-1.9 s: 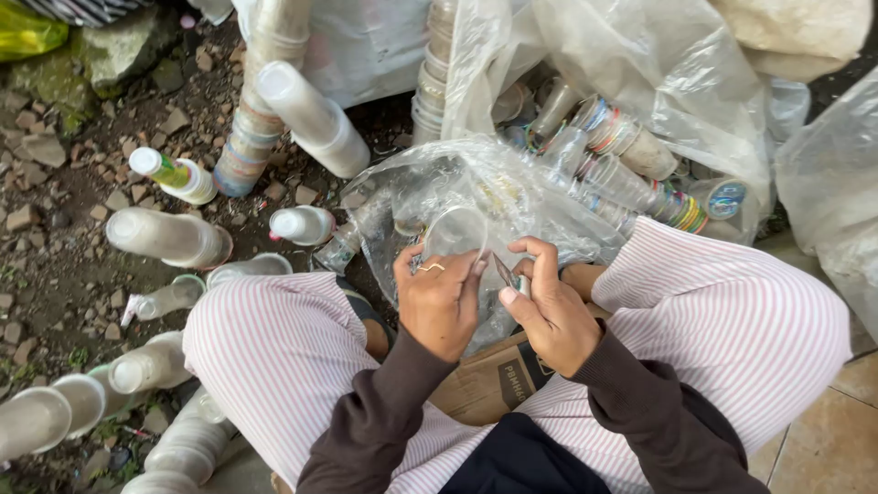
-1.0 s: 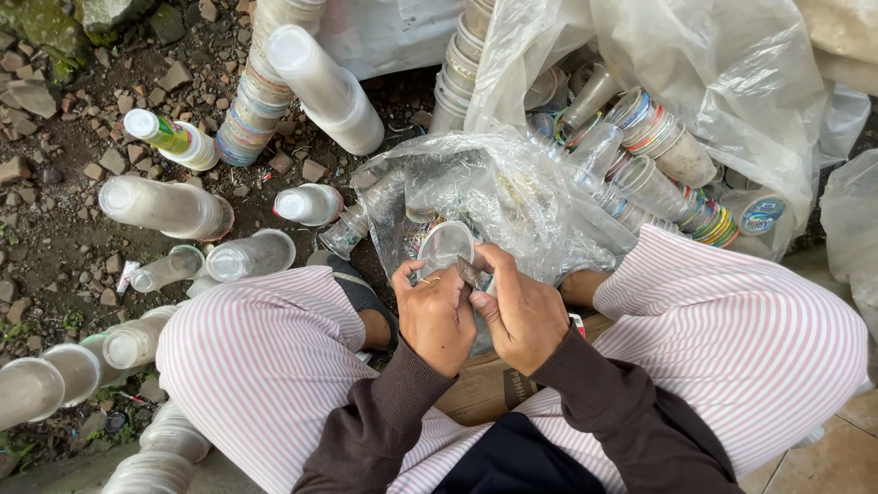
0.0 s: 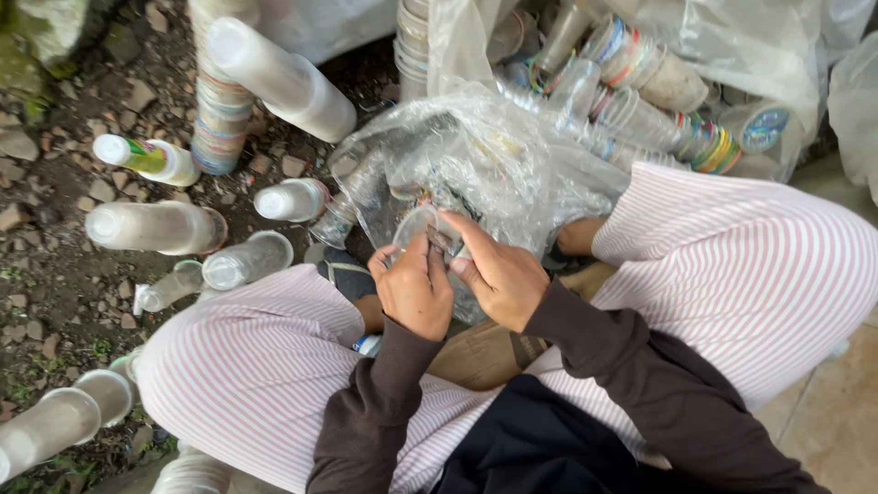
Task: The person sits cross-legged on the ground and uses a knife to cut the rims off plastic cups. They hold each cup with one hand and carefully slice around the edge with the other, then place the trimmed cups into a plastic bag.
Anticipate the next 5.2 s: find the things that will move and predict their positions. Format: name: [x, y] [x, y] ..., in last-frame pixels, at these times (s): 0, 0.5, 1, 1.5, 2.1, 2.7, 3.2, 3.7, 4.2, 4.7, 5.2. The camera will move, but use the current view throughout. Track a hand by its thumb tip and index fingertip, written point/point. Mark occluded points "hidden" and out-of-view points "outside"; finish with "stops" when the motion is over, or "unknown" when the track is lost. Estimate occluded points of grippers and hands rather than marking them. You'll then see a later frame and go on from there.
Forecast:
clear plastic cup: [424, 232] [427, 230] [415, 228] [411, 222] [403, 225] [410, 226] [414, 222] [398, 218] [400, 219] [418, 227] [413, 224]
small knife with red and white handle: [451, 247] [447, 253] [451, 241] [438, 242] [444, 236] [449, 230] [457, 221] [457, 248] [457, 245] [461, 217] [454, 236]
left hand: [434, 249]/[439, 260] [437, 249]/[439, 260] [439, 239]/[434, 252] [439, 248]/[435, 248] [433, 245]/[434, 236] [442, 246]/[444, 231] [442, 245]/[445, 224] [430, 242]/[422, 215] [430, 243]/[433, 232] [453, 251]/[453, 251] [445, 251]/[449, 254]
right hand: [458, 263]/[445, 217] [451, 263]/[431, 219] [459, 244]/[430, 212] [446, 259]/[426, 218] [450, 251]/[428, 210] [449, 235]/[427, 196] [466, 229]/[445, 194] [470, 258]/[442, 214] [464, 256]/[442, 207] [467, 231]/[456, 206] [465, 247]/[452, 209]

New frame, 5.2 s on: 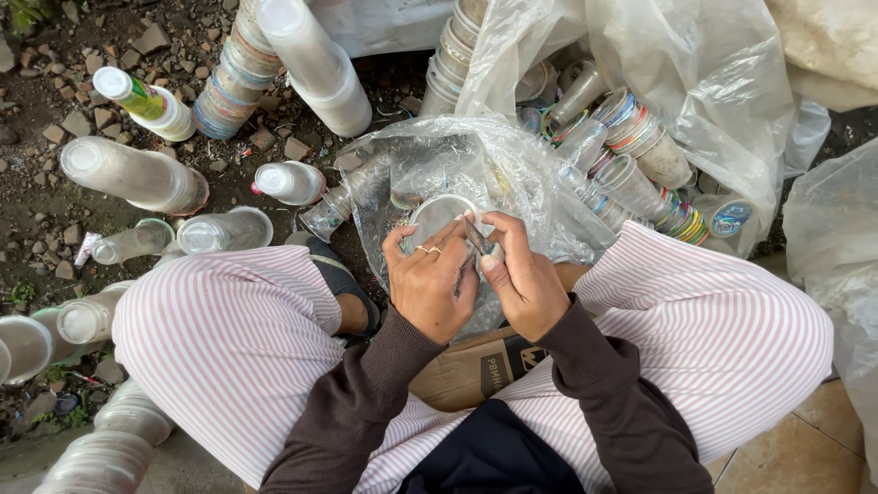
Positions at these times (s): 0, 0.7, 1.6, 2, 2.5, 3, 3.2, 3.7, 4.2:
left hand: [467, 256]/[471, 259] [469, 256]/[467, 269] [481, 243]/[467, 257] [462, 243]/[457, 258] [466, 255]/[463, 267] [462, 252]/[458, 263] [462, 257]/[455, 269] [469, 262]/[460, 277] [467, 250]/[464, 242]
right hand: [490, 256]/[483, 217] [494, 249]/[484, 232] [510, 245]/[486, 229] [494, 267]/[481, 233] [487, 272]/[481, 226] [490, 270]/[484, 218] [486, 264]/[477, 216] [490, 256]/[475, 216] [488, 240]/[468, 238]

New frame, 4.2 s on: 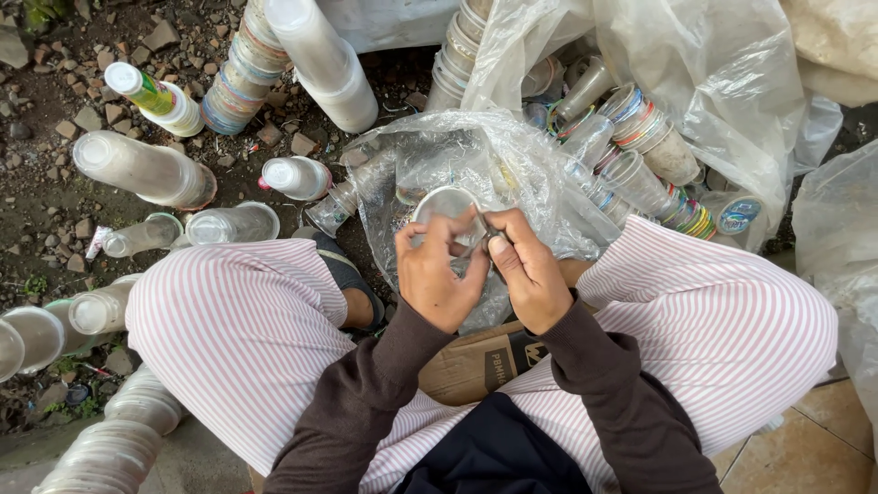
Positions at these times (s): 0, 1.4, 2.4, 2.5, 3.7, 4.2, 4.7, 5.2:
left hand: [474, 243]/[471, 235] [475, 248]/[484, 250] [472, 239]/[475, 236] [474, 237]/[476, 233] [481, 243]/[475, 248] [465, 233]/[466, 234] [477, 238]/[474, 245] [476, 240]/[469, 247]
right hand: [496, 233]/[476, 232] [496, 243]/[499, 218] [494, 245]/[491, 218] [497, 247]/[494, 211] [496, 245]/[487, 224] [491, 251]/[488, 207] [500, 243]/[493, 204] [500, 232]/[491, 201]

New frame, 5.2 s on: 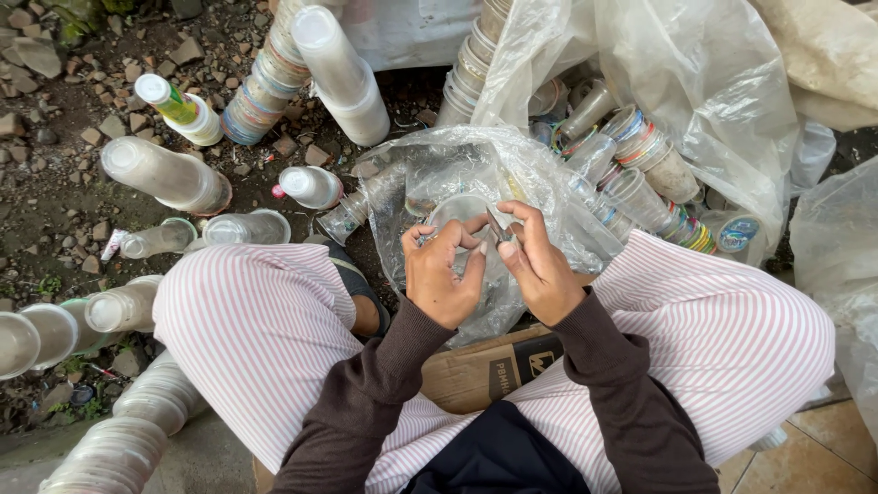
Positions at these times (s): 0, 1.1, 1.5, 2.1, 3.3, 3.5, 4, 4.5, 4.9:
clear plastic cup: [460, 221] [459, 217] [462, 222] [456, 220] [466, 235] [461, 231] [443, 213] [454, 216] [456, 221]
left hand: [482, 247]/[476, 254] [468, 240]/[477, 229] [481, 248]/[488, 244] [477, 243]/[478, 243] [490, 252]/[476, 264] [495, 242]/[477, 258] [474, 232]/[465, 245] [484, 245]/[473, 256] [489, 245]/[474, 259]
right hand: [507, 239]/[498, 209] [494, 256]/[494, 207] [504, 244]/[498, 211] [499, 254]/[493, 212] [511, 245]/[501, 219] [507, 246]/[496, 220] [495, 247]/[488, 202] [504, 242]/[496, 215] [500, 232]/[499, 219]

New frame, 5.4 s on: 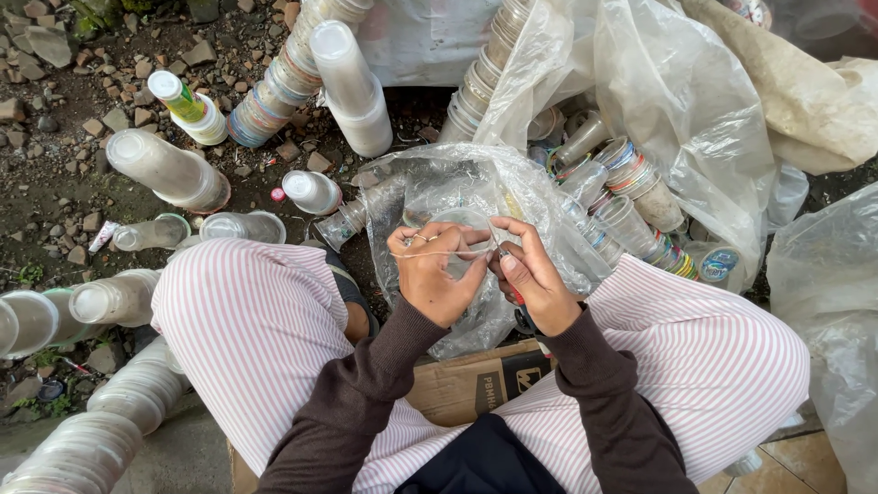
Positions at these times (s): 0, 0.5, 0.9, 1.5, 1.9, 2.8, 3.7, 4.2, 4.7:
clear plastic cup: [461, 235] [459, 228] [457, 229] [455, 218] [445, 224] [460, 212] [454, 218] stops
small knife with red and white handle: [501, 262] [501, 261] [497, 248] [493, 258] [484, 266] [487, 249] [491, 248] [485, 244] [489, 230]
left hand: [491, 251]/[469, 267] [488, 246]/[467, 267] [488, 244]/[469, 265] [468, 240]/[468, 215] [467, 236]/[466, 231] [465, 240]/[468, 235] [474, 236]/[471, 237] [470, 237]/[469, 239] [471, 244]/[477, 246]
right hand: [507, 254]/[491, 219] [507, 259]/[491, 213] [504, 255]/[492, 235] [487, 269]/[495, 226] [475, 291]/[484, 236] [491, 267]/[493, 212] [498, 264]/[486, 219] [491, 259]/[480, 210] [498, 243]/[487, 201]

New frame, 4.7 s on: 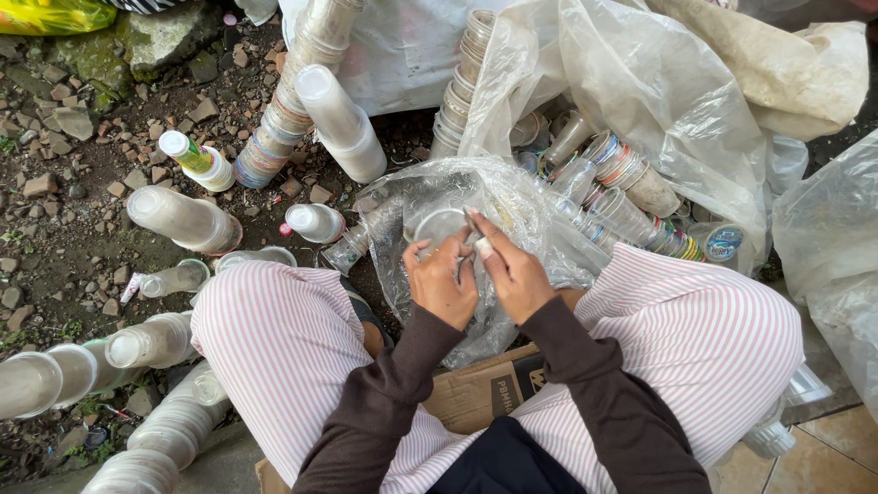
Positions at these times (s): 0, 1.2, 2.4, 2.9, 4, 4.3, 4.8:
clear plastic cup: [443, 233] [437, 223] [439, 228] [439, 228] [443, 210] [442, 210] [438, 219]
left hand: [465, 256]/[471, 256] [467, 238]/[459, 249] [467, 243]/[459, 250] [459, 247]/[458, 226] [470, 237]/[466, 237] [462, 242]/[467, 228] [455, 241]/[463, 236]
right hand: [488, 251]/[474, 213] [491, 277]/[476, 227] [478, 265]/[477, 214] [475, 268]/[476, 220] [480, 261]/[480, 213] [485, 258]/[481, 209] [477, 258]/[469, 213]

